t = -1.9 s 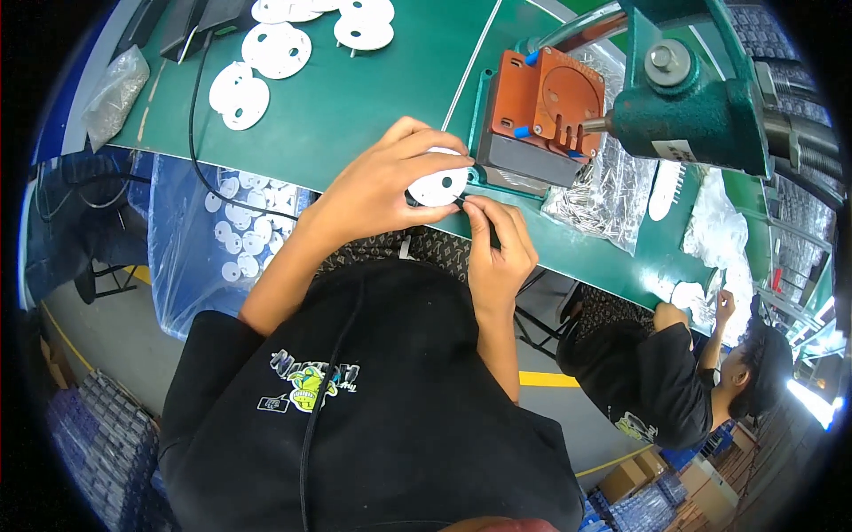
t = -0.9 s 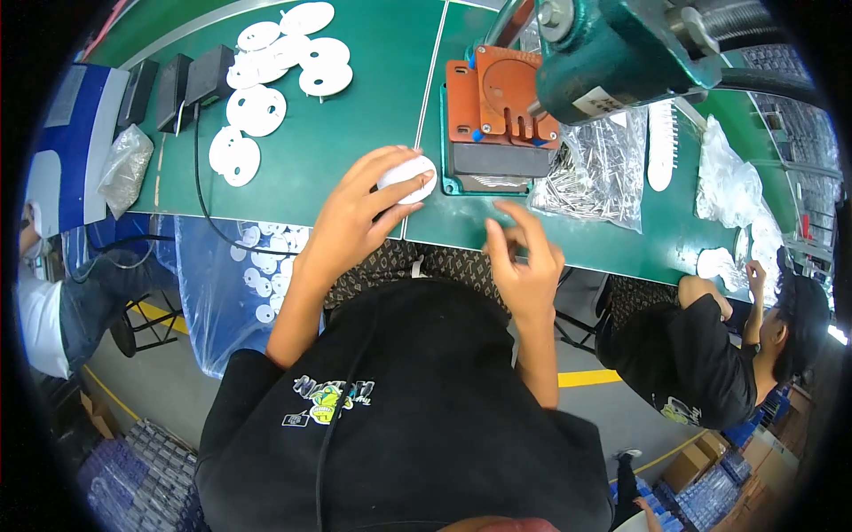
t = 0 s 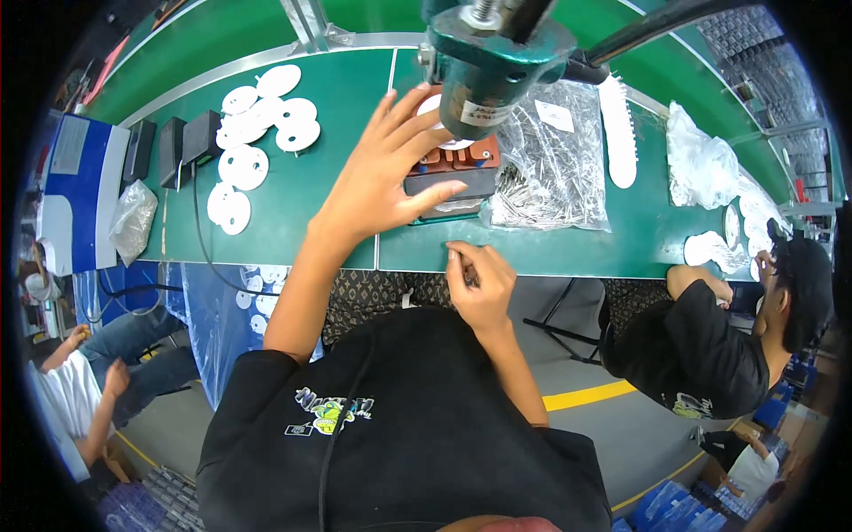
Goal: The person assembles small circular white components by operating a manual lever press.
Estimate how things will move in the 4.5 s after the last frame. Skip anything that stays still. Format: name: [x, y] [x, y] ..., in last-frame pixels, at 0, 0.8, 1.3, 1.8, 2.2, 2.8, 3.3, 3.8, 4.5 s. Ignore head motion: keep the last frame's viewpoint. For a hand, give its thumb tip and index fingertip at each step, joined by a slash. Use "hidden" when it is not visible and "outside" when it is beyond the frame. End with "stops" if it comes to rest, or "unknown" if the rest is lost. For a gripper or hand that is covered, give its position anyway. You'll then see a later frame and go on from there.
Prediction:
white plastic disc: [442, 122] [471, 125] [470, 123] [459, 218] [540, 233] [614, 181] [625, 179] stops
white plastic disc: [298, 136] [298, 136] [298, 136] [298, 136] [298, 136] [288, 147] [281, 156] [310, 166] [383, 218]
press lever with red knob: [666, 19] [621, 227] [695, 19] stops
left hand: [455, 182]/[450, 133] [469, 160]/[470, 116] [463, 162]/[468, 119] [464, 256]/[457, 215] [362, 227]/[366, 208] [277, 164]/[267, 152] [269, 166]/[264, 156] [289, 177]/[284, 172] [386, 242]/[378, 228]
right hand: [460, 249]/[458, 243] [709, 365]/[677, 356] [585, 241]/[594, 214] [467, 256]/[502, 250] [509, 243]/[558, 227] [596, 181]/[626, 179] [617, 195]/[636, 186] [503, 214]/[509, 204] [465, 246]/[462, 226]

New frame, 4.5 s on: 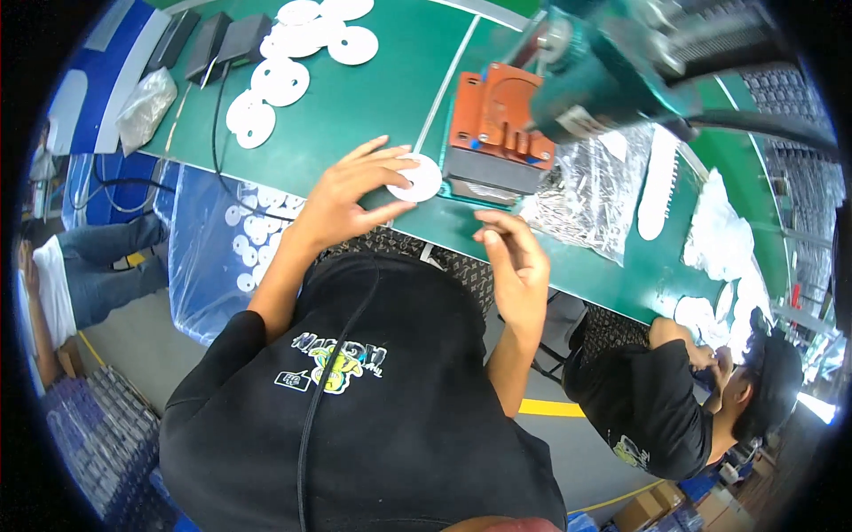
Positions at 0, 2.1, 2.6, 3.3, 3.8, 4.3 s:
white plastic disc: [414, 177] [517, 116] [530, 117] [478, 205] [645, 240] [646, 229]
white plastic disc: [353, 45] [353, 45] [353, 45] [353, 45] [354, 45] [423, 131]
press lever with red knob: [769, 129] [782, 130] [667, 261] [783, 142] stops
left hand: [406, 200]/[404, 184] [524, 161]/[531, 98] [519, 159]/[546, 108] [455, 236]/[473, 206] [342, 67]/[358, 49] [414, 164]/[426, 131]

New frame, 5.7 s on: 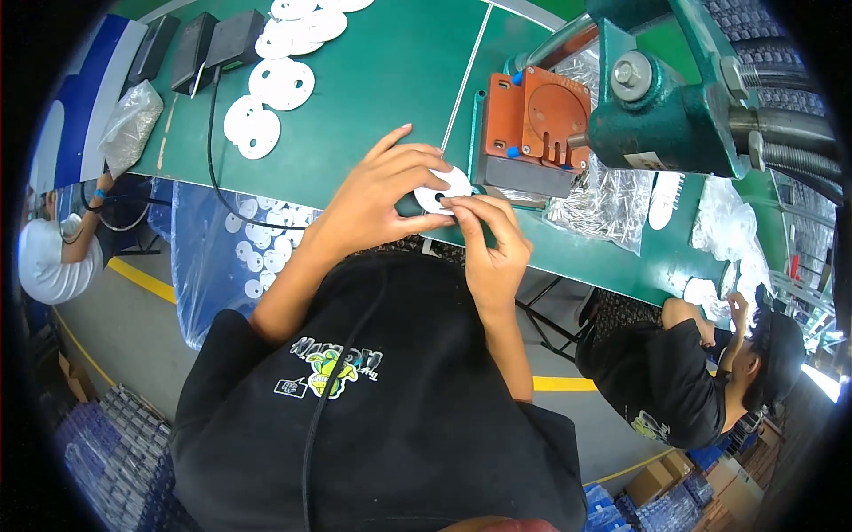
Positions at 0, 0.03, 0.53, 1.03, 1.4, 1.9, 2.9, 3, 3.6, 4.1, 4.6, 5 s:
white plastic disc: [442, 189] [443, 189] [440, 187] [504, 180] [546, 110] [561, 121] [512, 227] [529, 226] [651, 220] [652, 216] [663, 222] [663, 222]
white plastic disc: outside outside outside outside outside outside outside outside outside outside [421, 103] [445, 144]
left hand: [446, 221]/[441, 189] [446, 220]/[441, 189] [439, 214]/[438, 185] [492, 222]/[503, 187] [541, 175]/[544, 127] [550, 159]/[574, 102] [509, 257]/[515, 218] [510, 252]/[516, 222] [340, 12]/outside [372, 7]/[369, 0] [429, 116]/[420, 118] [427, 154]/[415, 156]
right hand: [457, 211]/[458, 199] [454, 210]/[455, 199] [444, 200]/[450, 191] [488, 232]/[493, 217] [501, 235]/[514, 217] unknown

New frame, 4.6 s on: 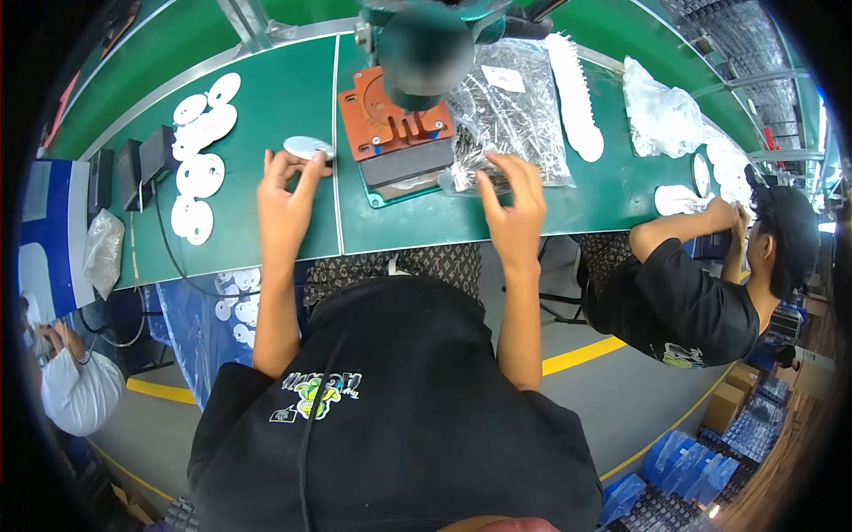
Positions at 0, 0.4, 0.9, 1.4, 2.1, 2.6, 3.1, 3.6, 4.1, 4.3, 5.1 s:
white plastic disc: [309, 148] [338, 173] [328, 177] [346, 213] [346, 214] [375, 168] [394, 102] [385, 93] [379, 107] [380, 77] [385, 68]
press lever with red knob: outside outside outside outside outside outside outside outside outside outside [596, 44]
left hand: [318, 155]/[315, 160] [328, 187]/[323, 193] [334, 206]/[325, 169] [362, 241]/[354, 208] [355, 247]/[351, 207] [378, 213]/[378, 175] [395, 142]/[382, 115] [397, 138]/[371, 75] [389, 151]/[353, 97] [391, 126]/[357, 66] [397, 117]/[383, 51]
right hand: [492, 172]/[499, 158] [476, 156]/[476, 146] [506, 166]/[507, 157] [363, 220]/[364, 205] [356, 227]/[356, 216] [392, 216]/[408, 210] [371, 213]/[386, 212] [369, 208]/[413, 169] [367, 210]/[414, 171] [371, 184]/[414, 144] [757, 165]/[688, 86]

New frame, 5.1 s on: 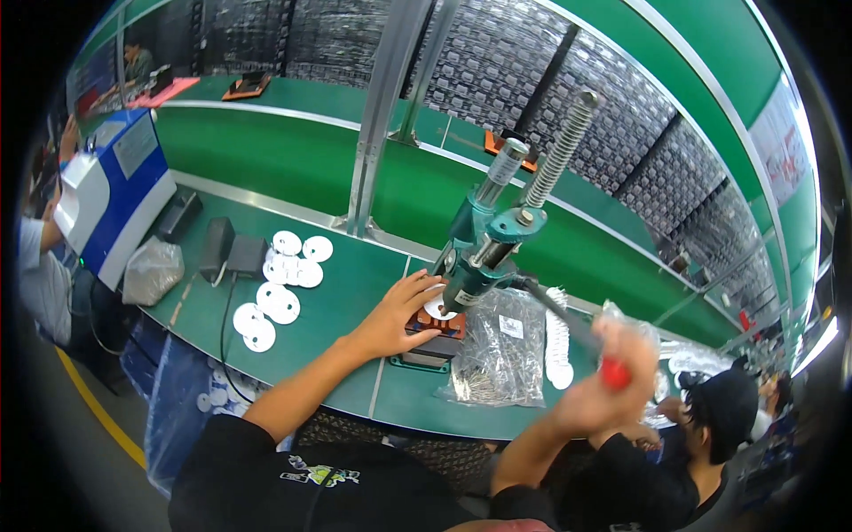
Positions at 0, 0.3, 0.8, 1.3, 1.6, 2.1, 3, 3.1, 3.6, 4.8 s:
white plastic disc: [441, 301] [439, 301] [448, 300] [446, 300] [445, 306] [448, 395] [558, 379] stops
white plastic disc: [248, 318] [248, 318] [248, 318] [248, 318] [248, 318] [248, 318] [233, 316] [230, 314] [240, 280] [408, 397]
press lever with red knob: [570, 321] [527, 350] [594, 242] [594, 242] [594, 242] [594, 242] [594, 242] [594, 242] hidden hidden
left hand: [435, 336]/[443, 287] [428, 329]/[439, 281] [439, 326]/[448, 284] [439, 329]/[451, 285] [438, 336]/[447, 297] [397, 404]/[400, 389] [236, 318]/[227, 296] [233, 317]/[227, 297] [231, 287]/[230, 277] [407, 403]/[406, 377]
right hand: [633, 374]/[605, 346] [549, 463]/[520, 436] [461, 399]/[461, 386] [446, 406]/[444, 402] [441, 413]/[442, 408] [432, 404]/[463, 394] [548, 385]/[566, 376] [543, 383]/[563, 377] [488, 401]/[497, 395] [462, 400]/[456, 393]

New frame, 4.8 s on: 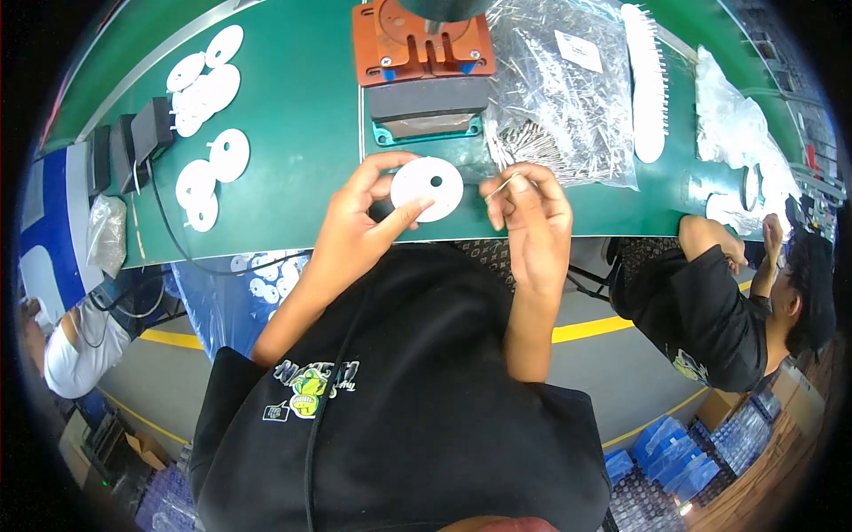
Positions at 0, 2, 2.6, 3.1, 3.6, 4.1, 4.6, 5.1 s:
white plastic disc: [426, 189] [401, 185] [402, 144] [429, 21] [426, 43] [453, 17] [435, 151] [651, 163]
left hand: [424, 202]/[415, 157] [397, 189]/[403, 156] [411, 187]/[428, 143] [443, 87]/[422, 28] [443, 87]/[432, 19] [451, 62]/outside [442, 200]/[430, 139] [243, 164]/[222, 126]
right hand: [511, 185]/[501, 171] [420, 215]/[440, 175] [456, 202]/[457, 183] [453, 194]/[453, 180] unknown

